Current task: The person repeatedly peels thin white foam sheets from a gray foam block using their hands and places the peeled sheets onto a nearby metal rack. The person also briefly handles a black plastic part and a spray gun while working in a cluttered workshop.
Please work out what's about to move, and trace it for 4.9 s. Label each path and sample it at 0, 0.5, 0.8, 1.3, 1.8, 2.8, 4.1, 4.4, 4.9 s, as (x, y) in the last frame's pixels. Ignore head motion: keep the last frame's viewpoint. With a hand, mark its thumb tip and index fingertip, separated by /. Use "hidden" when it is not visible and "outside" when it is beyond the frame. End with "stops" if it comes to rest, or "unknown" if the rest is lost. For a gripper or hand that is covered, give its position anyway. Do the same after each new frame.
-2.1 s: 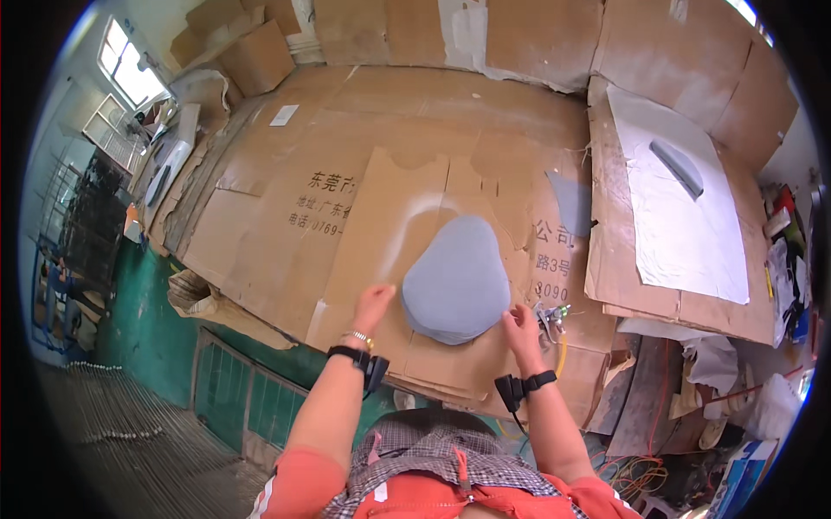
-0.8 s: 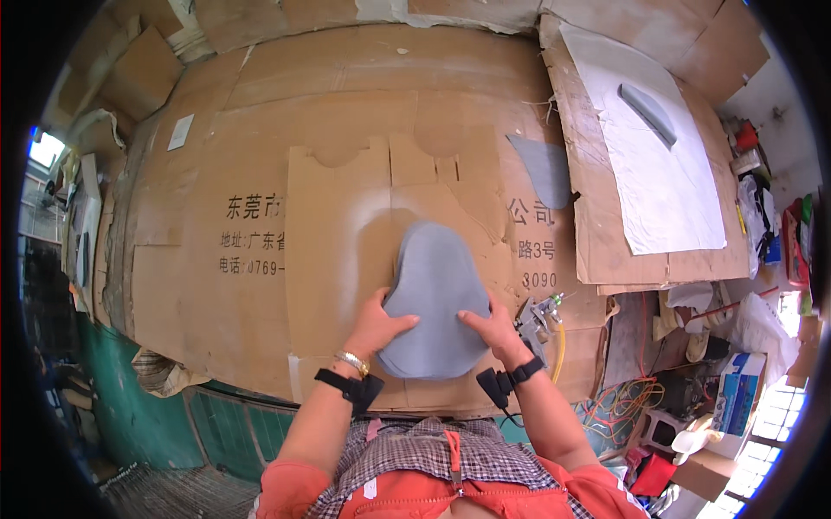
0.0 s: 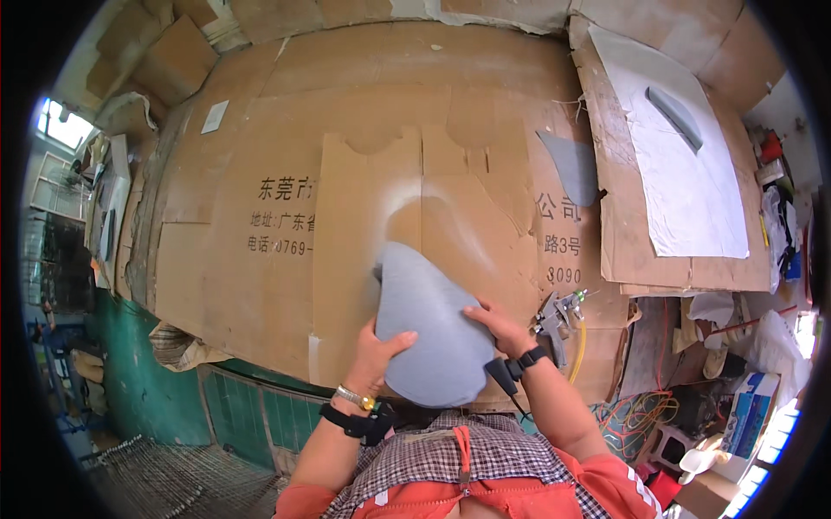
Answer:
stack of gray foam sheets: (431, 330) (470, 342) (431, 353) (433, 306) (439, 303) (432, 292) (437, 304) stops
metal spray gun: (556, 318) (556, 318) (556, 318) (556, 318) (556, 318) (556, 318) outside outside outside
left hand: (415, 336)/(406, 312) (436, 352)/(435, 315) (402, 351)/(403, 328) (398, 318)/(398, 303) (408, 323)/(398, 300) (399, 323)/(377, 302) (328, 415)/(330, 412) (329, 424)/(331, 423) (338, 417)/(340, 414)
right hand: (467, 308)/(458, 302) (571, 307)/(513, 293) (502, 334)/(488, 313) (480, 307)/(486, 284) (480, 315)/(491, 291) (472, 298)/(492, 266) outside/(547, 510) outside outside

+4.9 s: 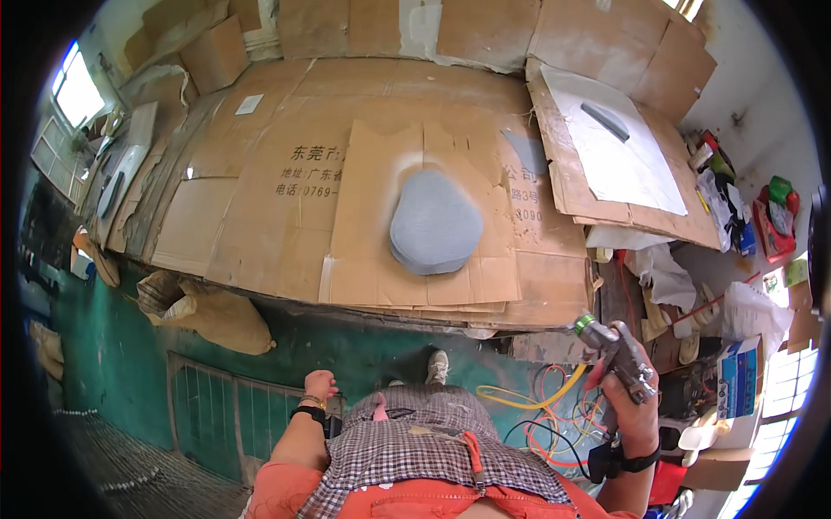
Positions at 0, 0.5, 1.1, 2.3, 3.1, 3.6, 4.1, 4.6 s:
thin gray foam sheet: hidden hidden hidden (435, 221) (435, 219) (398, 237) (292, 269) (287, 276)
metal spray gun: (619, 354) (607, 347) (624, 342) (635, 309) (625, 310) (627, 308) (634, 336) (624, 326)
left hand: (330, 376)/(331, 374) (330, 378)/(333, 377) (341, 303)/(342, 303) (397, 248)/(396, 248) (418, 261)/(416, 251) (381, 262)/(375, 243) (279, 282)/(267, 262) (276, 287)/(263, 268)
right hand: (605, 380)/(613, 334) (595, 375)/(600, 325) (617, 367)/(618, 321) (634, 333)/(626, 299) (627, 335)/(619, 307) (631, 329)/(618, 298) (633, 361)/(628, 322) (619, 345)/(622, 307)

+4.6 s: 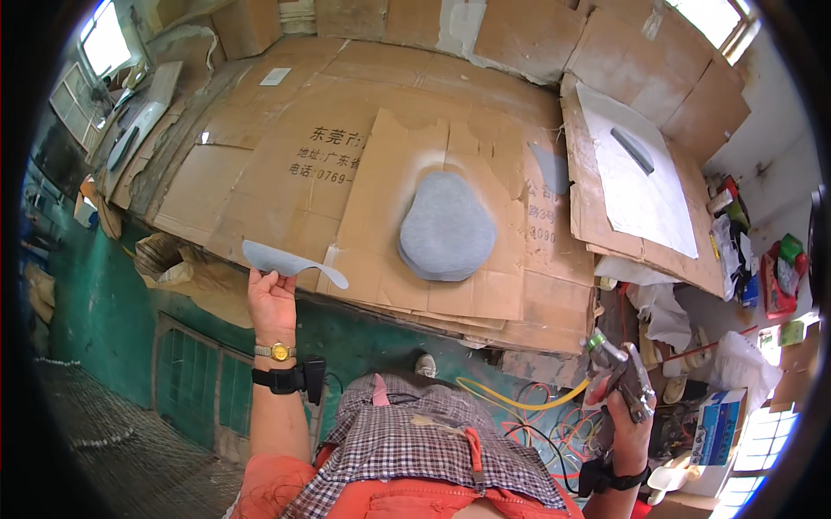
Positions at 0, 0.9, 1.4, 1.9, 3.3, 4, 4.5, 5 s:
thin gray foam sheet: (288, 262) (307, 263) (302, 263) (275, 341) (319, 454) (297, 402) stops
metal spray gun: (622, 374) (625, 383) (637, 354) (542, 247) hidden hidden hidden (526, 264)
left hand: (275, 273)/(265, 251) (290, 268)/(279, 243) (300, 274)/(284, 255) (261, 373)/(240, 356) (380, 498)/(372, 491) (433, 495)/(429, 501) (395, 493)/(390, 492) (354, 377)/(354, 373)
right hand: (614, 393)/(623, 352) (619, 407)/(625, 365) (623, 372)/(631, 330) (530, 259)/(542, 236) (315, 463)/(311, 459) (304, 395)/(299, 388) (366, 395)/(360, 390) (468, 309)/(466, 305)

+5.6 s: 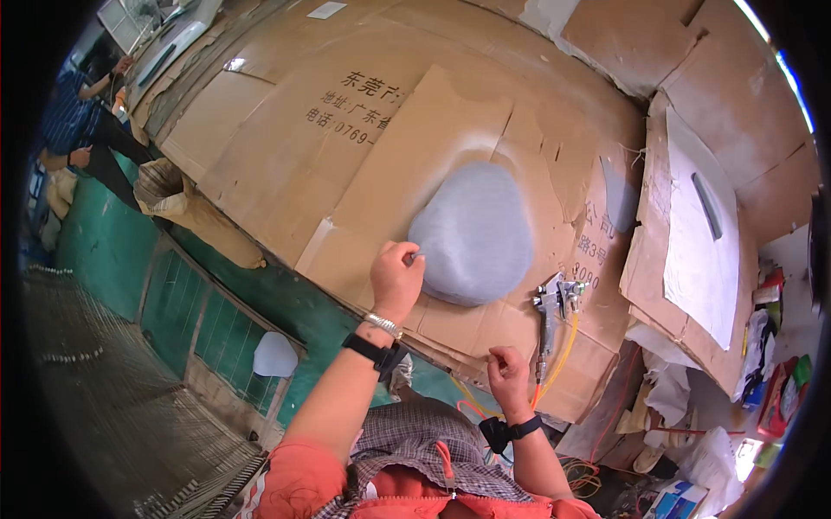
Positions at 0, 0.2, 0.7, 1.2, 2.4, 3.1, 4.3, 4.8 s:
thin gray foam sheet: (470, 231) (423, 245) (282, 409) (250, 407) (258, 406) stops
left hand: (420, 256)/(415, 252) (374, 266)/(375, 255) (275, 431)/(270, 424) (250, 417)/(246, 417) (338, 412)/(344, 411) (361, 427)/(373, 428) (377, 410)/(382, 410) (372, 434)/(376, 433)
right hand: (492, 357)/(493, 351) (494, 355)/(495, 352) (463, 378)/(461, 373) (388, 447)/(387, 444) (474, 318)/(477, 320) (424, 388)/(425, 389) (415, 330)/(413, 326) (437, 409)/(439, 404)

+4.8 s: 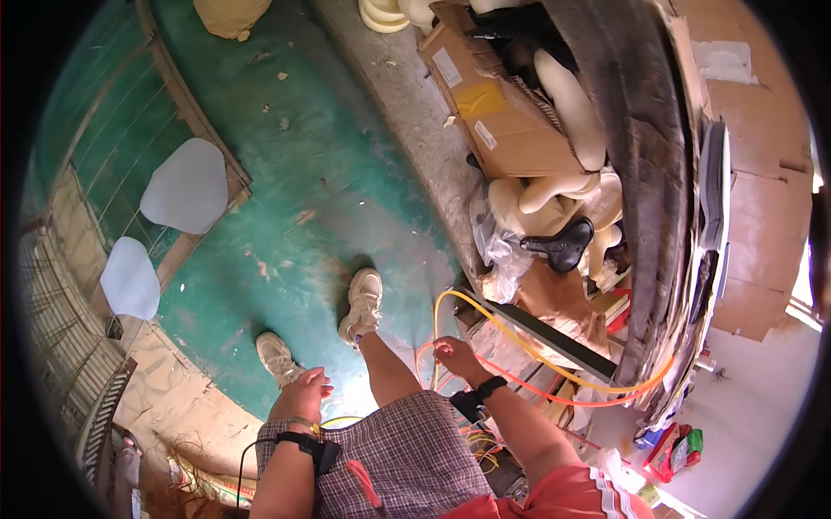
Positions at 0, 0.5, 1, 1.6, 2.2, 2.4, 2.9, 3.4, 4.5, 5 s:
black plastic saddle shell: hidden hidden hidden hidden hidden hidden (587, 188) (579, 178) (601, 376) (626, 444)
left hand: (321, 373)/(323, 371) (270, 375)/(275, 365) (529, 429)/(528, 423) (606, 304)/(608, 300) (583, 250)/(579, 243) (597, 228)/(595, 221) (583, 193)/(581, 183) (576, 181)/(577, 173) (602, 365)/(605, 367) (624, 450)/(632, 435)
right hand: (433, 352)/(432, 345) (391, 447)/(388, 437) (423, 441)/(418, 434) (455, 431)/(452, 425) (528, 342)/(535, 344) stops

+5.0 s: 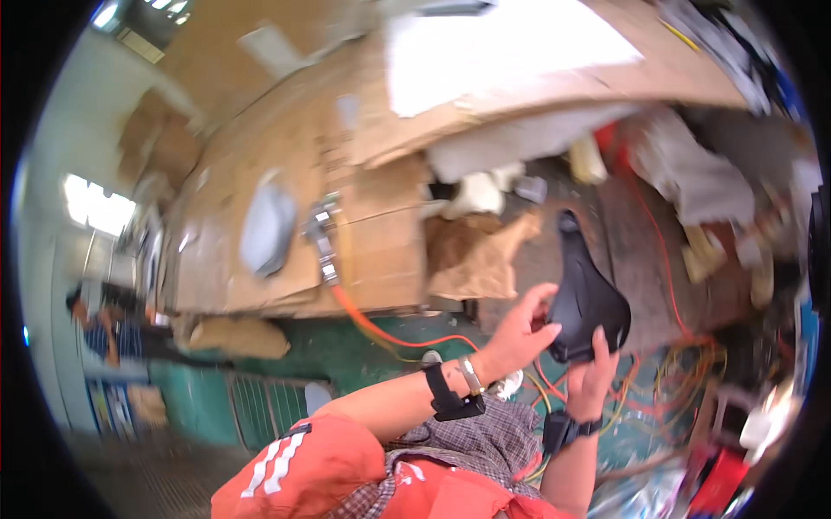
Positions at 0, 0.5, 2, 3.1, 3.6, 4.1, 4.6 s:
black plastic saddle shell: (586, 298) (298, 269) (262, 247) (262, 237) (265, 240) (279, 218) (379, 113)
left hand: (553, 325)/(555, 289) (282, 284)/(282, 267) (257, 257)/(254, 259) (256, 255)/(253, 253) (261, 254)/(257, 258) (255, 269)/(257, 273) (267, 272)/(268, 272)
right hand: (596, 328)/(603, 309) (316, 287)/(319, 273) (269, 242)/(268, 235) (272, 235)/(269, 228) (273, 233)/(271, 229) (287, 198)/(294, 198) (338, 213)/(343, 194)

